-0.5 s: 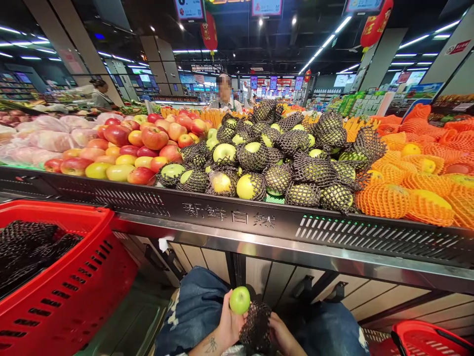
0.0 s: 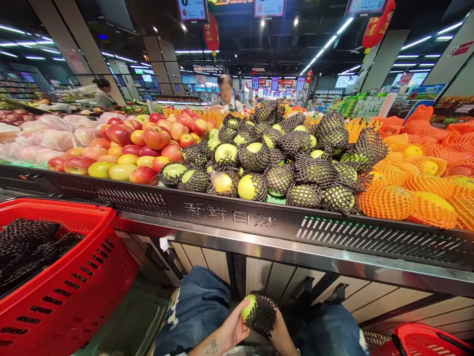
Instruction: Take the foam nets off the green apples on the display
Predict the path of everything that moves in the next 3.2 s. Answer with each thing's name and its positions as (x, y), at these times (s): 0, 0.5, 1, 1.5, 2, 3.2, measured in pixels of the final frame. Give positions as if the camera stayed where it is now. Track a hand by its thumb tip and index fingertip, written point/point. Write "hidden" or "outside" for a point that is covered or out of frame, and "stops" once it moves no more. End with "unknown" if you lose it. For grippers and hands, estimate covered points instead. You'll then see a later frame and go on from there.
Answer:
green apple: (252, 310) (255, 320) (255, 316) (269, 305) (272, 302) (257, 314)
black foam net: (262, 315) (256, 321) (255, 316) (269, 307) (272, 304) (258, 314)
left hand: (251, 299)/(256, 309) (256, 316)/(258, 306) (254, 309)/(255, 305) (258, 335)/(261, 319) (256, 344)/(266, 315) (250, 295)/(259, 312)
right hand: (255, 322)/(259, 303) (251, 334)/(250, 310) (255, 330)/(259, 302) (267, 309)/(270, 299) (273, 305)/(273, 296) (253, 332)/(261, 299)

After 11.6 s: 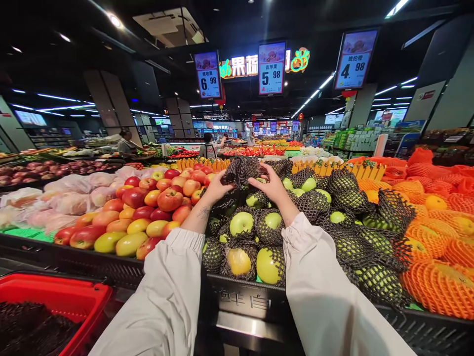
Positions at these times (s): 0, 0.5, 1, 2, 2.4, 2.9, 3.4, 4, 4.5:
bunch of black foam nets: (241, 171) (248, 176) (286, 160) (280, 161) (276, 165) stops
green apple: hidden hidden hidden (231, 207) (231, 207) (233, 206) (228, 205) (221, 181) (239, 188)
right hand: (249, 180)/(256, 168) (263, 172)/(268, 177) (286, 162)/(294, 160) (277, 171)/(282, 156) (271, 170)/(274, 164) (283, 163)/(293, 164) (279, 167)/(284, 160) (272, 174)/(277, 167) (270, 176)/(275, 169)

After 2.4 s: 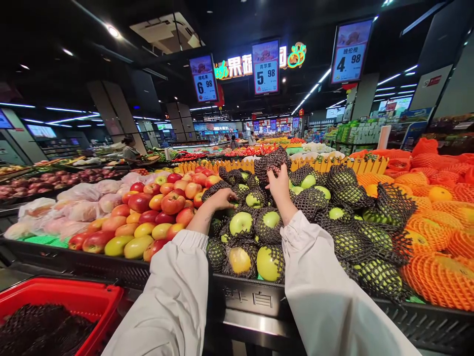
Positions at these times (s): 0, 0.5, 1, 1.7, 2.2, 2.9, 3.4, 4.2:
green apple: (232, 210) (234, 207) (229, 206) (221, 183) (238, 189) (235, 192) (228, 195) (233, 177)
left hand: (235, 209)/(237, 201) (228, 215)/(235, 205) (230, 213)/(228, 206) (216, 173)/(224, 186) (238, 184)/(243, 186) (232, 180)/(240, 189) (229, 185)/(231, 194) (232, 176)/(235, 181)
right hand: (268, 170)/(272, 164) (279, 162)/(291, 162) (277, 167)/(282, 159) (270, 173)/(275, 166) (268, 176)/(273, 168) (267, 175)/(273, 169) (267, 176)/(273, 168) (242, 197)/(243, 177)

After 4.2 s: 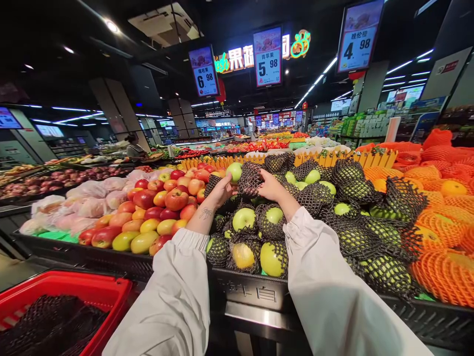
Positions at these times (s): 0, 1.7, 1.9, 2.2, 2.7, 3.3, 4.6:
green apple: (235, 172) (238, 179) (239, 182) (240, 178) (249, 179) (249, 177) (232, 201)
black foam net: (250, 179) (240, 183) (240, 183) (241, 180) (248, 179) (249, 177) (233, 202)
left hand: (235, 172)/(238, 176) (228, 182)/(234, 179) unknown
right hand: (244, 192)/(245, 173) (253, 173)/(258, 165) (257, 184)/(256, 173) (250, 180)/(249, 170) (246, 195)/(249, 171) (249, 188)/(252, 165) (256, 201)/(249, 180)

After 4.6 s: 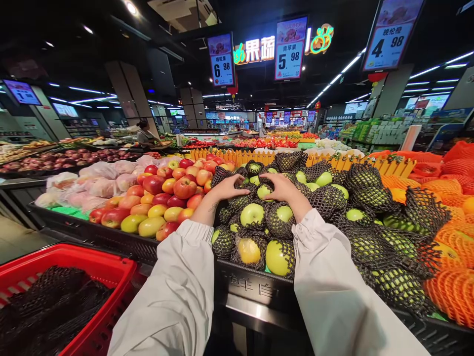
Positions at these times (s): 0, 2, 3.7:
green apple in black foam net: (252, 216) (247, 193) (236, 164)
left hand: (249, 193)/(247, 184) (245, 192)/(252, 181) (230, 163)/(234, 161)
right hand: (265, 198)/(259, 177) (268, 191)/(264, 182) (305, 134)/(303, 127)

